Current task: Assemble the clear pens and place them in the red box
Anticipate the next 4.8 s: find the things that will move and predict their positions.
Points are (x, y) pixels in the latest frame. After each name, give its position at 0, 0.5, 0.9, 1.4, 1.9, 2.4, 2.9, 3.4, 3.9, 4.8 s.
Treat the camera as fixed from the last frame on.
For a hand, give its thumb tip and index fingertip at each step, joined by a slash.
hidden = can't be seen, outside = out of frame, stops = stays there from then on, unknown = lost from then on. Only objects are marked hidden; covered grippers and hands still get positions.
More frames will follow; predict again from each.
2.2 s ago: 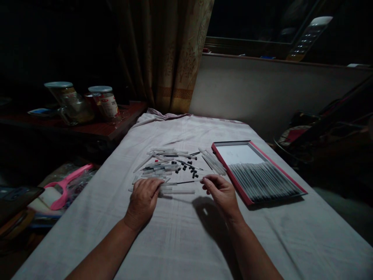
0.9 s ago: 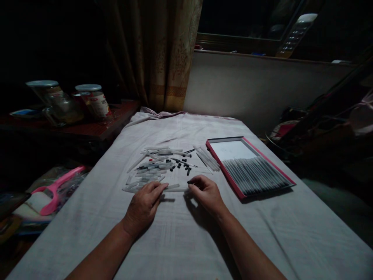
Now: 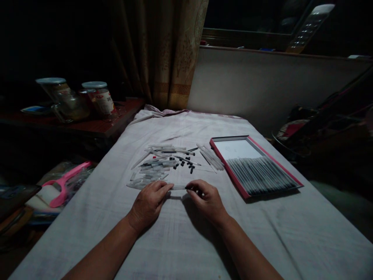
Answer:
right hand: (190, 191)/(187, 190) (188, 190)/(187, 191) (187, 190)/(186, 193) (189, 188)/(187, 188) (187, 190)/(184, 190) (188, 192)/(185, 191) (188, 193)/(186, 193) (189, 192)/(188, 195) (188, 193)/(187, 195) (189, 192)/(189, 200)

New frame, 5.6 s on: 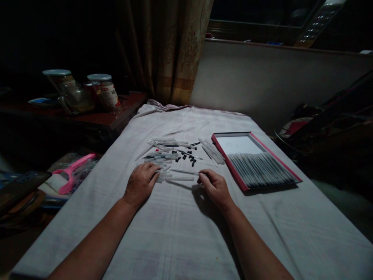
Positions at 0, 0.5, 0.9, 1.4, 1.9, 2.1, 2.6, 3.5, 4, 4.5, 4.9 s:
clear pen barrel: (187, 171) (188, 169) (188, 172) (186, 172) (184, 179) (183, 185) (182, 187) (276, 167) (271, 169) hidden hidden
left hand: (159, 174)/(162, 170) (156, 171)/(156, 171) (156, 169)/(158, 168) (164, 175)/(168, 170) (168, 184)/(171, 181) (174, 189)/(174, 188) (174, 190)/(173, 188) (177, 185)/(176, 177) (179, 185)/(177, 180) (178, 185)/(176, 181) (175, 180)/(172, 182)
right hand: (200, 175)/(197, 178) (201, 172)/(199, 174) (201, 173)/(199, 173) (202, 173)/(200, 172) (195, 180)/(192, 180) (193, 191)/(191, 194) (191, 191)/(191, 197) (276, 168)/(274, 168) (271, 170)/(267, 170) (272, 166)/(268, 163) (200, 160)/(199, 159)

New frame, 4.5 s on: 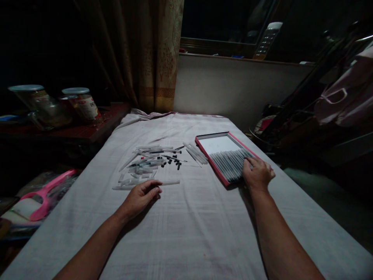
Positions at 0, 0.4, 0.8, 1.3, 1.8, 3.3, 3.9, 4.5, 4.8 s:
clear pen barrel: (166, 183) (166, 183) (166, 183) (166, 183) (166, 183) (166, 183) (167, 177) (169, 179) (156, 170)
thin ink refill: hidden hidden (182, 162) (192, 163) (194, 169) (192, 170) (195, 166) hidden hidden
left hand: (163, 189)/(162, 186) (159, 185)/(158, 188) (159, 185)/(158, 187) (143, 177)/(143, 177) (150, 166)/(152, 164) (161, 184)/(164, 178) (161, 181)/(162, 179) (164, 184)/(168, 179) (154, 176)/(156, 174)
right hand: (246, 160)/(244, 158) (185, 163)/(184, 162) (188, 160)/(186, 160) (200, 162)/(200, 162) (207, 158)/(207, 163) (198, 164)/(201, 160) (209, 157)/(213, 158) (176, 181)/(175, 167) (181, 168)/(181, 153)

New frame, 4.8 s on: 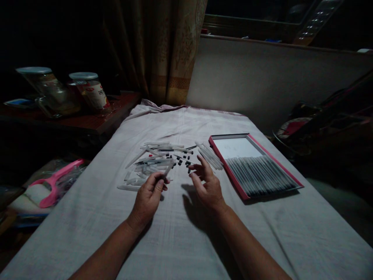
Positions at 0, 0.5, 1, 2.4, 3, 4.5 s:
clear pen barrel: (165, 173) (154, 170) (167, 178) (177, 187) (176, 187) (179, 189)
black pen end plug: hidden hidden (190, 174) (189, 188) stops
left hand: (162, 181)/(164, 177) (156, 175)/(156, 170) (162, 183)/(166, 179) (170, 191)/(175, 187) stops
right hand: (193, 175)/(194, 157) (181, 163)/(179, 161) (191, 174)/(188, 175) (190, 186)/(190, 195) (191, 189)/(188, 187) (191, 188)/(189, 194)

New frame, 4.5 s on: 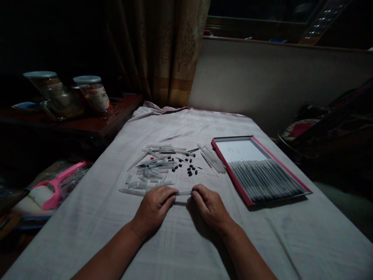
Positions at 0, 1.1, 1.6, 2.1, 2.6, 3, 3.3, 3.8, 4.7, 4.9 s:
clear pen barrel: (181, 193) (216, 187) (215, 188) (202, 198) (199, 199) (199, 199) (198, 205) (204, 194) (200, 197) (197, 201)
left hand: (174, 197)/(178, 194) (168, 179)/(172, 175) (180, 179)/(180, 177) (181, 204)/(175, 198) (182, 202)/(179, 199) (177, 202)/(180, 200) (180, 205)/(182, 203) (173, 197)/(176, 194) (171, 192)/(173, 190) (170, 201)/(174, 196)
right hand: (194, 193)/(192, 198) (231, 191)/(230, 187) (232, 189)/(229, 188) (223, 196)/(220, 195) (219, 194)/(216, 194) (213, 198)/(211, 196) (212, 206)/(209, 208) (213, 201)/(208, 200) (210, 202)/(205, 198) (207, 206)/(201, 203)

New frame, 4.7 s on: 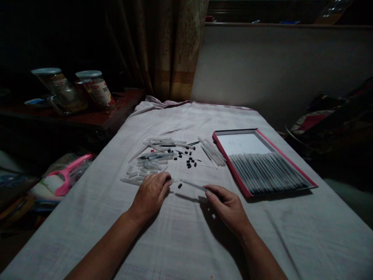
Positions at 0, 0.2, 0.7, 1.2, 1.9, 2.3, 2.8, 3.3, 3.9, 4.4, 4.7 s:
clear pen barrel: (198, 187) (194, 191) (187, 201) (186, 199) (263, 174) hidden hidden hidden hidden hidden hidden
clear pen cap: (171, 181) (173, 187) (176, 199) (177, 197) hidden hidden hidden hidden hidden hidden hidden
thin ink refill: hidden hidden hidden hidden hidden hidden (200, 155) (196, 179) (201, 171) (209, 168) (210, 168)
left hand: (169, 182)/(171, 181) (168, 190)/(172, 186) (175, 199)/(179, 198) (175, 198)/(179, 198) (171, 183)/(170, 177) (163, 179)/(166, 175) (151, 169)/(153, 166) (153, 179)/(154, 173) (158, 176)/(159, 174) (168, 177)/(172, 174) (165, 160)/(167, 156)
right hand: (207, 192)/(202, 188) (203, 196)/(199, 193) (198, 205)/(192, 206) (194, 204)/(189, 207) (259, 174)/(259, 172) (204, 166)/(199, 161) (204, 160)/(202, 160) (213, 172)/(213, 173) (220, 167)/(219, 171) (225, 166)/(225, 171) (228, 165)/(226, 171)

